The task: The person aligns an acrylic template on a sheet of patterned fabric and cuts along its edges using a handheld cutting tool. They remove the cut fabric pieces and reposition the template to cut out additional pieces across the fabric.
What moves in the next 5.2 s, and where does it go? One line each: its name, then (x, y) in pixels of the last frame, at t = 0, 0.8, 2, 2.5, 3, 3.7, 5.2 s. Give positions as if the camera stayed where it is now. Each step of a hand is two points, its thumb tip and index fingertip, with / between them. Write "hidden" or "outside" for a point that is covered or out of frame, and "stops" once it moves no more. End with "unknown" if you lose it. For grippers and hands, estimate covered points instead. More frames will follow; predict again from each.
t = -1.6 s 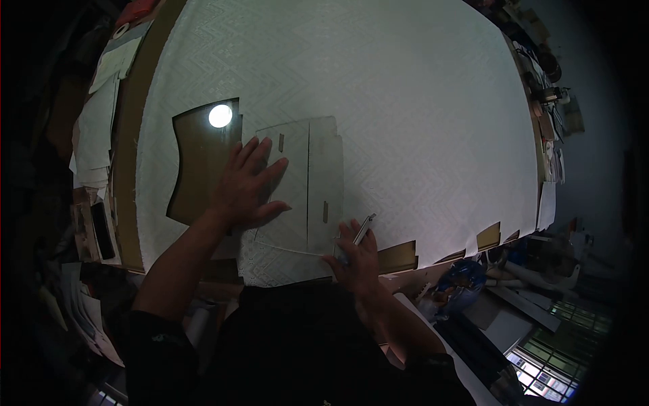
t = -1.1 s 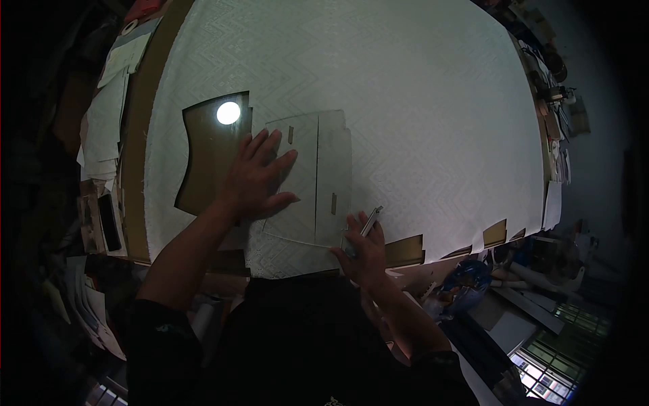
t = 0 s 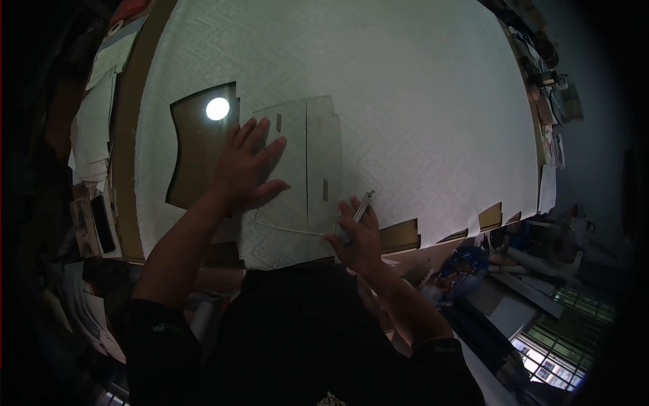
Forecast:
metal cutting knife: (359, 212) (360, 211) (359, 210) (359, 210) (360, 212) (372, 244) (326, 243)
left hand: (284, 184)/(282, 141) (284, 184)/(281, 141) (282, 173)/(279, 139) (304, 212)/(316, 144) (301, 214)/(319, 143) stops
right hand: (326, 236)/(339, 220) (325, 237)/(340, 218) (326, 237)/(339, 220) (326, 237)/(339, 214) (326, 238)/(341, 221) (355, 261)/(359, 249) (317, 246)/(315, 239)

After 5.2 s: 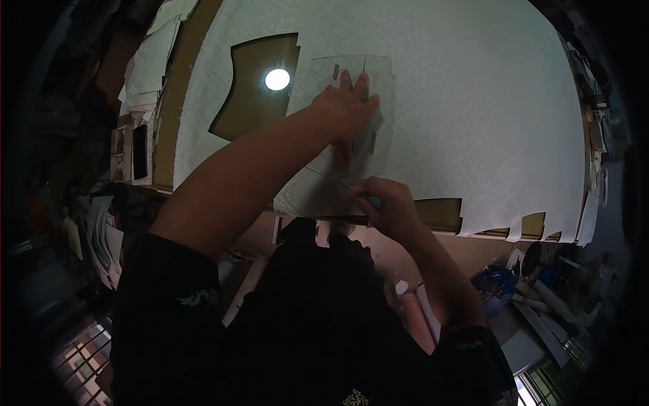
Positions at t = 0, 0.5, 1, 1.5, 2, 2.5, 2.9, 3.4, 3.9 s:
metal cutting knife: (363, 195) (370, 224) (385, 212) (382, 216) (392, 202) (413, 182) (411, 181) (411, 190) (404, 196)
right hand: (353, 196)/(352, 188) (355, 228)/(358, 215) (380, 209)/(388, 207) (376, 207)/(384, 209) (385, 198)/(395, 195) (407, 188)/(409, 178) (406, 187)/(407, 179) (402, 195)/(407, 187) (399, 196)/(406, 192)

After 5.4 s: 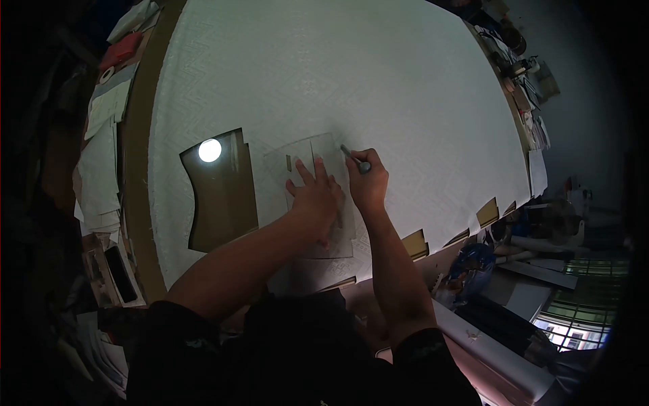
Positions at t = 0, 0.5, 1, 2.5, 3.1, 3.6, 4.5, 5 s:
metal cutting knife: (355, 158) (362, 151) (361, 143) (350, 134) (279, 137) (275, 139) (249, 142) (271, 183)
left hand: (323, 244)/(328, 177) (323, 241)/(327, 177) (322, 241)/(326, 177) (328, 234)/(326, 172) (328, 199)/(325, 175) (332, 198)/(325, 175) stops
right hand: (349, 159)/(354, 157) (358, 153)/(360, 149) (359, 150)/(359, 146) (346, 136)/(349, 131) (285, 143)/(280, 138) (279, 145)/(275, 141) (260, 143)/(253, 145) (283, 185)/(275, 186)

